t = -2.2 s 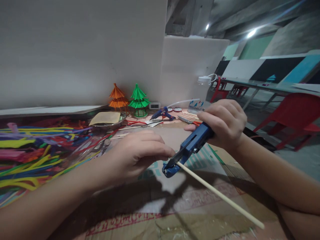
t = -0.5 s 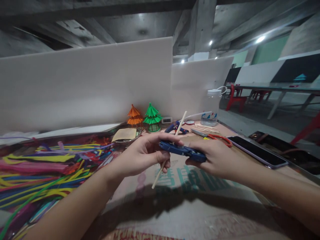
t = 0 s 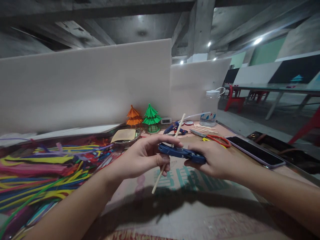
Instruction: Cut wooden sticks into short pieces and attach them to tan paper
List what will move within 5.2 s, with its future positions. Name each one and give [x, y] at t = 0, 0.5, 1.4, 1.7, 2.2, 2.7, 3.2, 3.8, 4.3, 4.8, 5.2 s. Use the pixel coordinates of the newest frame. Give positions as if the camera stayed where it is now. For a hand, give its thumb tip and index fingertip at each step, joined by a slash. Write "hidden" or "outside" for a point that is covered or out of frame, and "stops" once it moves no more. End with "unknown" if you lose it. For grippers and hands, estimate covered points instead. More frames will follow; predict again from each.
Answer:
blue pipe cutter: [182, 153] [180, 155] [171, 198] [169, 200] [173, 199] [173, 197] [176, 186] [197, 141] [198, 145] [199, 144] [201, 152]
long wooden stick: hidden hidden hidden hidden hidden hidden [168, 126] [191, 140] [206, 165] [207, 167] [216, 180]
left hand: [173, 160]/[181, 144] [174, 161]/[181, 144] [201, 135]/[205, 132] [184, 131]/[193, 128] [150, 145]/[154, 142] [145, 148]/[145, 143] [150, 133]/[155, 132] [160, 140]/[166, 143] [167, 149]/[171, 157] [167, 148]/[171, 157] [172, 157]/[178, 168]
right hand: [185, 162]/[181, 154] [182, 164]/[185, 165] [178, 193]/[174, 181] [179, 192]/[175, 181] [181, 188]/[176, 180] [182, 187]/[173, 179] [187, 175]/[178, 167] [202, 136]/[198, 128] [203, 136]/[199, 128] [202, 135]/[199, 125] [201, 137]/[198, 129]

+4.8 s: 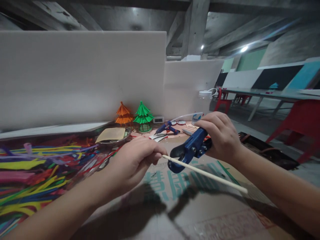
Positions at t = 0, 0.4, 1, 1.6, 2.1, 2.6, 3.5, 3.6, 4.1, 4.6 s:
blue pipe cutter: [191, 146] [194, 155] [198, 159] [197, 159] [197, 160] [198, 162] [197, 165] [197, 164] [170, 158] [173, 161]
long wooden stick: [201, 172] [209, 185] [220, 199] [219, 200] [220, 210] [223, 215] [229, 217] [229, 213] [154, 164] [157, 161]
left hand: [157, 151]/[162, 160] [163, 160]/[169, 172] [166, 168]/[174, 181] [163, 167]/[174, 180] [161, 169]/[174, 181] [161, 169]/[176, 183] [166, 174]/[174, 186] [167, 174]/[174, 182] [161, 163]/[172, 140] [163, 165]/[173, 146]
right hand: [195, 136]/[193, 126] [194, 139]/[191, 130] [195, 139]/[198, 134] [194, 138]/[199, 134] [193, 140]/[200, 135] [195, 141]/[200, 135] [192, 145]/[199, 139] [193, 144]/[197, 139] [172, 173]/[172, 170] unknown

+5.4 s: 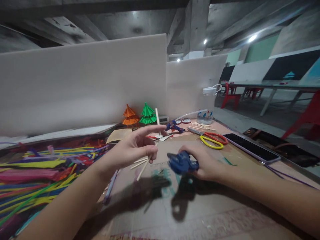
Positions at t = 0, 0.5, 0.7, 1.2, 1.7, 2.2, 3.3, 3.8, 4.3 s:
blue pipe cutter: [183, 163] [175, 193] [176, 189] [178, 143] [166, 131] [170, 133] [171, 136] [177, 127] [207, 131]
short wooden stick piece: [158, 119] [204, 120] hidden hidden hidden hidden hidden hidden hidden
left hand: [160, 148]/[167, 129] [189, 133]/[202, 133] [194, 125]/[205, 120] [144, 141]/[148, 138] [172, 165]/[170, 158] [170, 168]/[165, 169] [168, 168]/[161, 174] [166, 169]/[165, 169] [161, 162]/[167, 156]
right hand: [182, 168]/[179, 161] [178, 188]/[173, 176] [179, 189]/[173, 174] [180, 152]/[184, 150] [164, 131]/[169, 143] [165, 132]/[167, 142] [158, 139]/[162, 149] [164, 132]/[166, 141] [214, 139]/[213, 133]

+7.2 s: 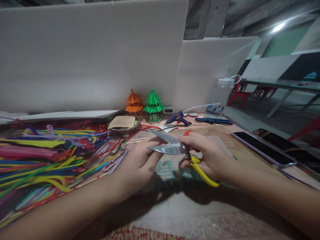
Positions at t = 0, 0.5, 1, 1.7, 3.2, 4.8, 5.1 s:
red and yellow scissors: [187, 153] [200, 140] [190, 147] [192, 151] [191, 149] [192, 136] [195, 137]
short wooden stick piece: [163, 135] [165, 138] hidden hidden hidden [151, 138] hidden
left hand: [166, 146]/[170, 158] [165, 140]/[172, 143] [164, 139]/[172, 141] [164, 147]/[175, 147] [162, 139]/[160, 157] [152, 135]/[152, 139] [141, 131]/[142, 135]
right hand: [177, 163]/[176, 145] [180, 148]/[181, 134] [177, 156]/[175, 136] [179, 159]/[174, 138] [176, 162]/[173, 138] [186, 144]/[184, 135] [192, 147]/[193, 140]

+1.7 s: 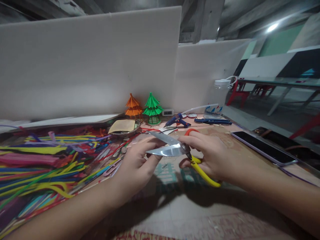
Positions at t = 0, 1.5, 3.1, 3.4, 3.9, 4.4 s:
red and yellow scissors: [187, 153] [186, 150] [192, 142] [196, 145] [195, 140] [195, 140]
left hand: [163, 149]/[174, 149] [161, 142]/[160, 159] [152, 138]/[152, 142] [141, 135]/[142, 138] [148, 143]/[147, 141] [161, 136]/[165, 139]
right hand: [179, 161]/[173, 141] [176, 164]/[171, 140] [185, 145]/[183, 137] [192, 148]/[192, 142] [194, 141]/[193, 136] [199, 142]/[192, 133]

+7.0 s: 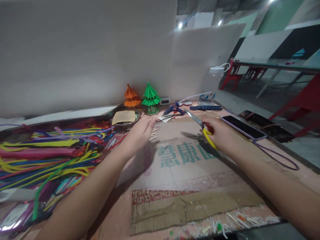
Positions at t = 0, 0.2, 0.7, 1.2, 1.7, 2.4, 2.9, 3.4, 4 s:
red and yellow scissors: [203, 128] [201, 131] [198, 147] [195, 149] stops
short wooden stick piece: [161, 119] [160, 129] [174, 132] [177, 139] [178, 140] [176, 138] [179, 141] [179, 142] hidden
left hand: [155, 121]/[159, 125] [162, 128]/[164, 130] [173, 135]/[176, 132] [176, 141]/[179, 145] [175, 143]/[179, 148] [178, 141]/[181, 141] [179, 143]/[182, 147] [177, 145]/[182, 147] [177, 144]/[180, 152]
right hand: [202, 131]/[200, 124] [201, 133]/[197, 125] [189, 153]/[189, 142] [188, 159]/[186, 144] [188, 159]/[185, 143] [186, 158]/[185, 142] [188, 161]/[185, 142] [188, 161]/[184, 142] [190, 162]/[186, 146]

